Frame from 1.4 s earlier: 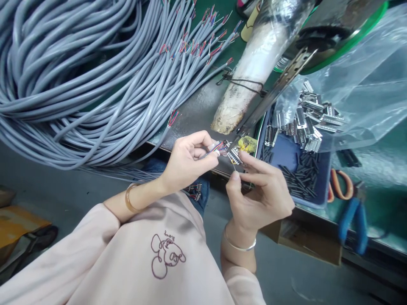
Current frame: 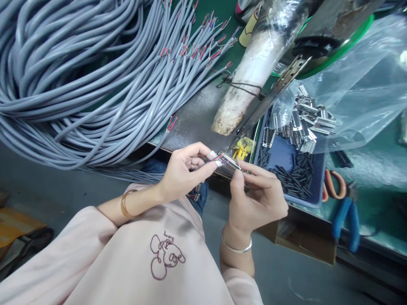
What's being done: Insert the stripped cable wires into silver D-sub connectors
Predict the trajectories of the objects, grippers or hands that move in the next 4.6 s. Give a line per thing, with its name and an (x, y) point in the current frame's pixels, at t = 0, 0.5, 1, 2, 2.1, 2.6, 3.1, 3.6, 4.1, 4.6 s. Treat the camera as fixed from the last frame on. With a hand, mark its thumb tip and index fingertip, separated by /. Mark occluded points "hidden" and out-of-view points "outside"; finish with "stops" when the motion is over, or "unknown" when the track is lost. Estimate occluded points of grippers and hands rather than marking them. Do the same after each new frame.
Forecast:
silver D-sub connector: (230, 160) (227, 157) (230, 152) (229, 159) (227, 158) (224, 163) (221, 159) (224, 157) (227, 150) (227, 151)
left hand: (222, 167)/(212, 162) (219, 164)/(209, 164) (221, 159)/(211, 158) (221, 171)/(212, 167) (219, 173)/(211, 169) (216, 173)/(209, 170) (218, 167)/(209, 167) (217, 167)/(209, 168) (214, 161)/(211, 161) (214, 162)/(211, 163)
right hand: (233, 169)/(237, 176) (229, 169)/(231, 174) (227, 164)/(230, 169) (233, 164)/(237, 171) (231, 165)/(236, 172) (225, 174)/(229, 178) (223, 172)/(226, 175) (225, 169)/(228, 172) (227, 162)/(229, 169) (225, 163)/(228, 171)

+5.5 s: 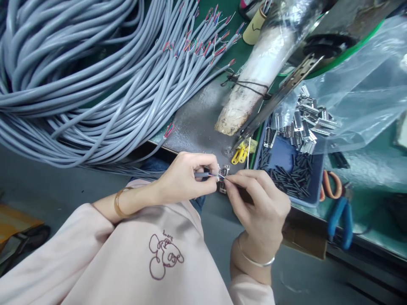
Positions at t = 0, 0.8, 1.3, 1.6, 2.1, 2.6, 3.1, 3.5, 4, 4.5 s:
silver D-sub connector: (225, 179) (229, 187) (230, 167) (228, 172) (222, 166) (218, 164) (224, 167) (223, 164) (229, 152) (231, 151)
grey cable with stripped colored wires: (202, 175) (202, 179) (203, 172) (202, 181) (199, 176) (196, 171) (201, 173) (201, 170) (206, 157) (207, 154)
left hand: (212, 180)/(210, 181) (217, 180)/(213, 181) (224, 178)/(212, 168) (219, 193)/(222, 176) (217, 182)/(213, 174) (219, 175)/(207, 169) (220, 178)/(213, 176) (222, 174)/(212, 170) (226, 159)/(213, 158) (227, 158)/(215, 156)
right hand: (227, 179)/(225, 180) (223, 187)/(225, 187) (225, 179)/(229, 183) (223, 171)/(226, 178) (222, 174)/(220, 176) (256, 187)/(273, 177) (227, 180)/(231, 184) (228, 171)/(230, 175) (229, 167)/(233, 173) (229, 165)/(232, 172)

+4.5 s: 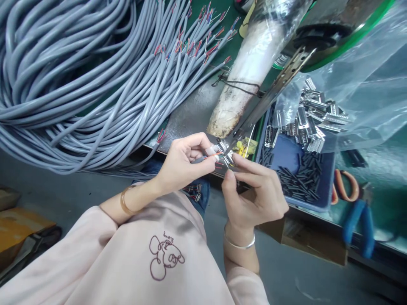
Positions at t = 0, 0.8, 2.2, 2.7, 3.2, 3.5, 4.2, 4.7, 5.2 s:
silver D-sub connector: (226, 154) (223, 153) (225, 151) (221, 156) (210, 174) (207, 169) (222, 151) (225, 150) (221, 152)
grey cable with stripped colored wires: (200, 158) (198, 162) (199, 162) (198, 167) (186, 176) (185, 177) (199, 164) stops
left hand: (221, 162)/(208, 160) (214, 161)/(209, 168) (220, 161)/(213, 161) (215, 171)/(211, 165) (191, 185)/(189, 182) (200, 185)/(191, 180) (218, 165)/(209, 164) (220, 162)/(212, 163) (221, 163)/(210, 160)
right hand: (224, 168)/(227, 176) (225, 166)/(227, 173) (224, 162)/(227, 169) (221, 167)/(224, 176) (262, 201)/(259, 198) (211, 183)/(210, 191) (222, 169)/(226, 176) (224, 166)/(228, 173) (223, 165)/(226, 172)

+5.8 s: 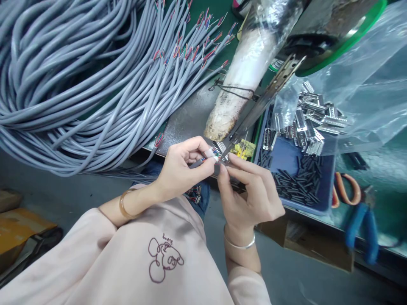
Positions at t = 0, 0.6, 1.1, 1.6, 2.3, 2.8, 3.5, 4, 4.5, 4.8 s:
silver D-sub connector: (221, 152) (227, 186) (223, 186) (222, 180) (223, 186) (217, 186) (215, 179) (225, 185) (222, 184) (221, 183)
grey cable with stripped colored wires: (197, 163) (198, 176) (194, 190) (191, 190) (192, 189) (193, 185) (190, 182) (203, 190) (207, 188) (207, 188)
left hand: (218, 164)/(208, 162) (226, 191)/(212, 187) (213, 198)/(213, 190) (207, 195)/(214, 197) (217, 197)/(205, 188) (214, 193)/(206, 189) (212, 189)/(200, 185) (207, 197)/(215, 204) stops
right hand: (218, 166)/(222, 170) (222, 190)/(226, 201) (234, 179)/(237, 186) (212, 192)/(209, 197) (220, 190)/(219, 171) (216, 194)/(214, 182) (235, 193)/(240, 195) (224, 193)/(228, 203) (225, 194)/(231, 202) (225, 193)/(232, 202)

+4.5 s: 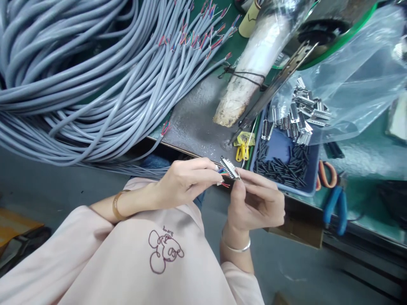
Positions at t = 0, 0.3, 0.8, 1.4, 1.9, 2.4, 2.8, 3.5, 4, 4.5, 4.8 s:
silver D-sub connector: (230, 168) (228, 167) (232, 177) (222, 167) (220, 152) (228, 139) (230, 138) (223, 145) (223, 146) (225, 142) (228, 140)
grey cable with stripped colored wires: (216, 172) (216, 172) (201, 178) (199, 174) (200, 159) (206, 146) (206, 145) (202, 155) (203, 159) (203, 153) (204, 150)
left hand: (216, 179)/(223, 187) (215, 179)/(223, 187) (219, 183)/(222, 190) (219, 180)/(213, 179) (224, 164)/(205, 159) (224, 151)/(213, 147) (227, 148)/(217, 147) (221, 156)/(215, 154) (213, 158)/(223, 159) (218, 151)/(215, 154) (220, 148)/(217, 152)
right hand: (231, 178)/(238, 184) (231, 177)/(238, 184) (231, 175)/(235, 183) (218, 178)/(218, 182) (230, 170)/(234, 169) (227, 157)/(232, 160) (228, 153)/(233, 156) (228, 156)/(230, 161) (227, 157)/(231, 162) (227, 156)/(231, 160) (226, 153)/(232, 156)

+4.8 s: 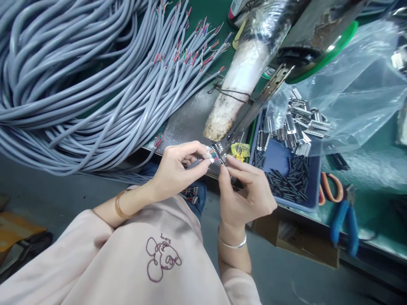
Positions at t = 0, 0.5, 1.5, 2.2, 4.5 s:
silver D-sub connector: (219, 153) (218, 154) (216, 160) (216, 157) (218, 182)
grey cable with stripped colored wires: (195, 163) (196, 162) (194, 169) (194, 165) (194, 176)
left hand: (211, 161)/(208, 165) (209, 162)/(206, 166) (206, 169)/(204, 171) (204, 166)/(203, 168) (217, 184)/(210, 181)
right hand: (219, 166)/(223, 170) (219, 168)/(222, 172) (218, 171)/(220, 177) (216, 169)/(218, 177) (276, 159)/(280, 172)

